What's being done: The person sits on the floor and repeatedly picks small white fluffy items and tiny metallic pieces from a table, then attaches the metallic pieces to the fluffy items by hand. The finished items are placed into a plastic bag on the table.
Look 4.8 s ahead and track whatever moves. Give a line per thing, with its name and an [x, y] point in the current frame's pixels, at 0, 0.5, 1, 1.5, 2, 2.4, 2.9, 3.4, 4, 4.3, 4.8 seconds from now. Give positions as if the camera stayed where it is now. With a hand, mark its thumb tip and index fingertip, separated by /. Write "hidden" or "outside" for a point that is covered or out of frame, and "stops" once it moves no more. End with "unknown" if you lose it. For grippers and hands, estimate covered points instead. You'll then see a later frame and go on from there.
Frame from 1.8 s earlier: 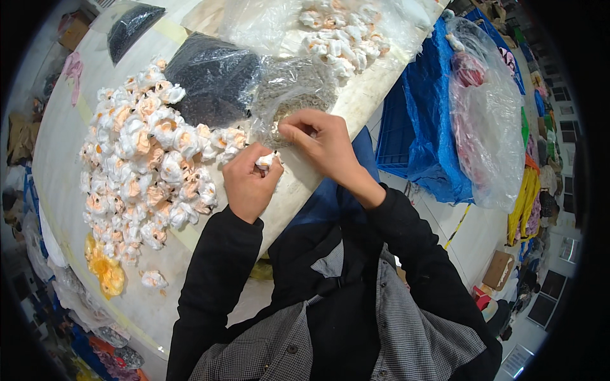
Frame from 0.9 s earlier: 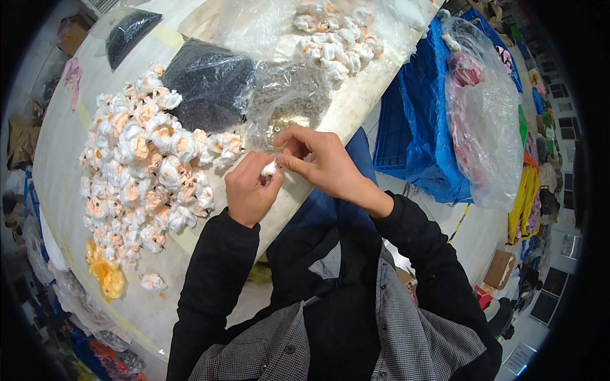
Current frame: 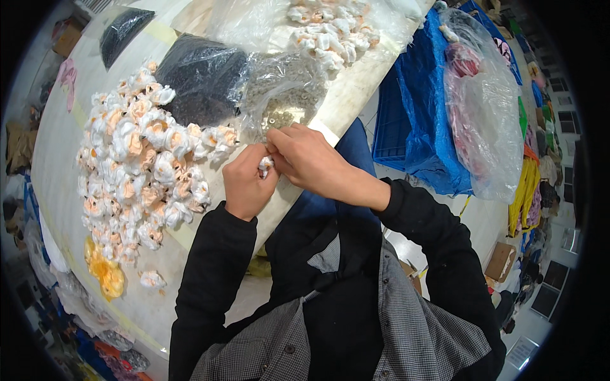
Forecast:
white and peach plush piece: [266, 165] [266, 163] [266, 164] [252, 162] [244, 146] [248, 145] [253, 146] [258, 148] [256, 146] [262, 166] [269, 171]
left hand: [274, 162]/[270, 152] [274, 163]/[269, 157] [271, 167]/[270, 156] [261, 157]/[256, 154] [246, 148]/[238, 138] [255, 147]/[243, 137] [260, 150]/[248, 139] [262, 151]/[252, 141] [259, 153]/[250, 142] [238, 147]/[226, 113] [278, 165]/[276, 164]
right hand: [280, 160]/[279, 150] [277, 156]/[281, 149] [276, 158]/[279, 153] [264, 155]/[270, 150] [274, 150]/[274, 142] [270, 158]/[274, 147] [273, 157]/[282, 152] [281, 149]/[286, 146] [278, 150]/[284, 146] [277, 162]/[280, 156] [284, 160]/[287, 158]

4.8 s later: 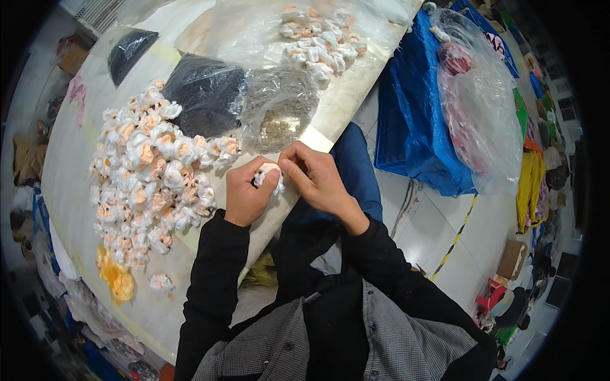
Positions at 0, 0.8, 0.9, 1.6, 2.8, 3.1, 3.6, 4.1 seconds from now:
white and peach plush piece: [269, 176] [254, 169] [253, 168] [252, 167] [244, 166] [244, 165] [251, 166] [256, 170]
left hand: [277, 171]/[275, 170] [261, 163]/[260, 164] [258, 162]/[258, 163] [255, 160]/[256, 160] [244, 157]/[247, 158] [247, 157]/[249, 157] [257, 159]/[259, 160] [263, 163]/[262, 160]
right hand: [281, 166]/[284, 164] [274, 141]/[279, 139] [273, 137]/[279, 133] [267, 133]/[271, 129] [254, 146]/[256, 141] [274, 128]/[275, 121] [263, 154]/[260, 154] [270, 160]/[274, 155]

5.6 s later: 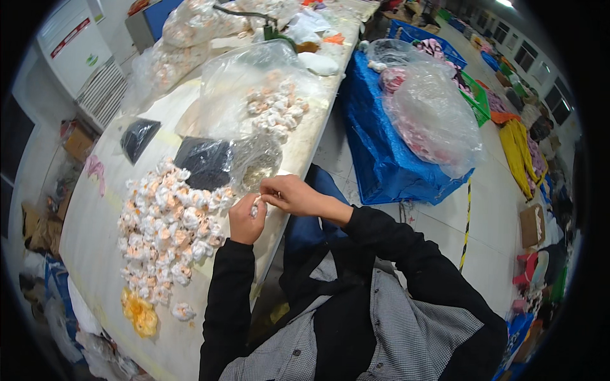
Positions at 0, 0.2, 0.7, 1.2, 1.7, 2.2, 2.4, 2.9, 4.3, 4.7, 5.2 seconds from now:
white and peach plush piece: hidden hidden hidden [240, 163] [252, 194] [263, 200] [263, 200] [258, 204] [248, 212] [248, 212] [255, 213]
left hand: [263, 201]/[261, 197] [251, 199]/[250, 195] [182, 206]/[162, 187] [218, 183]/[203, 168] [251, 195]/[241, 184] [258, 203]/[255, 196] [261, 201]/[252, 188] [265, 205]/[261, 196] [254, 208]/[249, 204] [254, 207]/[250, 203] [261, 210]/[257, 204]
right hand: [263, 199]/[268, 195] [254, 197]/[256, 192] [251, 124]/[250, 119] [258, 151]/[249, 151] [259, 193]/[261, 193] [263, 187]/[267, 191] [264, 188]/[268, 191] [263, 196]/[267, 194] [256, 192]/[254, 196] [254, 196]/[253, 199] [262, 200]/[263, 199]

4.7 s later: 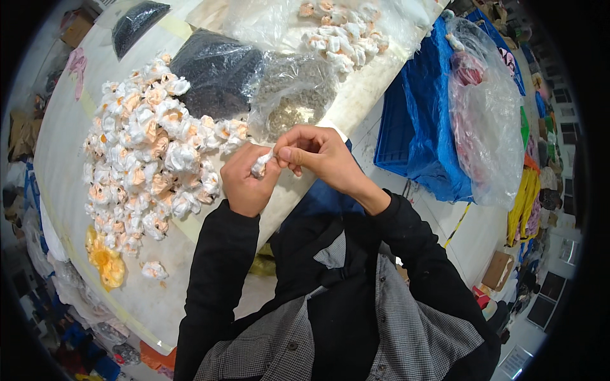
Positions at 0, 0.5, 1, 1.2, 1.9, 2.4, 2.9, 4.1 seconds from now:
white and peach plush piece: [262, 164] [272, 168] [275, 167] [275, 168] [279, 169] [277, 165] [271, 144] [273, 164]
left hand: [273, 159]/[269, 151] [281, 166]/[279, 156] [284, 166]/[281, 157] [284, 166]/[281, 158] [285, 168]/[283, 161] [284, 163]/[281, 153] [270, 152]/[264, 139] [286, 163]/[283, 153]
right hand: [282, 151]/[277, 153] [289, 158]/[290, 155] [293, 159]/[297, 158] [294, 161]/[299, 159] [292, 162]/[297, 159] [293, 157]/[298, 154] [286, 148]/[292, 144] [291, 159]/[292, 155]

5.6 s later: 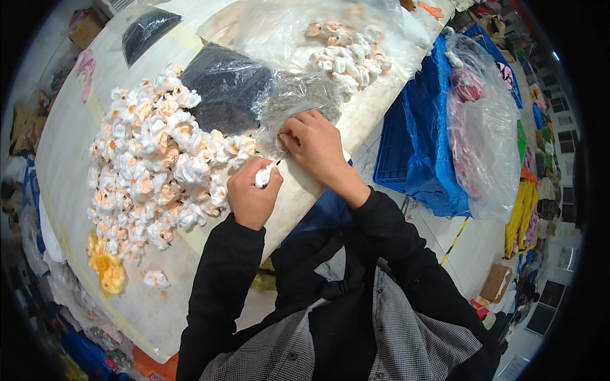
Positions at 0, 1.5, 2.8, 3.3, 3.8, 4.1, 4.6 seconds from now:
right hand: [285, 135]/[288, 132] [288, 125]/[291, 121] [289, 169]/[285, 161] [288, 168]/[287, 160] [290, 169]/[285, 160] [290, 172]/[284, 162] [291, 177]/[285, 165]

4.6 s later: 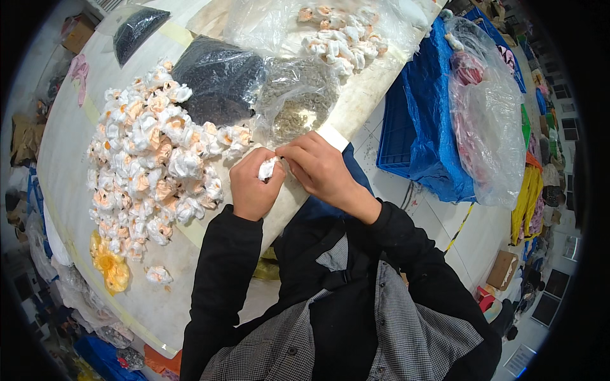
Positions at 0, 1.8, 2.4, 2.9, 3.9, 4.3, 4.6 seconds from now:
white and peach plush piece: [268, 169] [271, 170] [157, 151] hidden hidden hidden hidden
white and peach plush piece: hidden hidden hidden [303, 22] [292, 135] [279, 155] [275, 153]
left hand: [279, 162]/[274, 159] [282, 166]/[276, 163] [171, 164]/[166, 148] [137, 173]/[121, 154] [290, 151]/[282, 136] [274, 164]/[268, 153] [281, 169]/[262, 141]
right hand: [288, 165]/[280, 153] [283, 166]/[287, 161] [293, 79]/[291, 75] [301, 32]/[301, 28] [304, 148]/[299, 131] [289, 154]/[290, 150] [283, 151]/[288, 151]

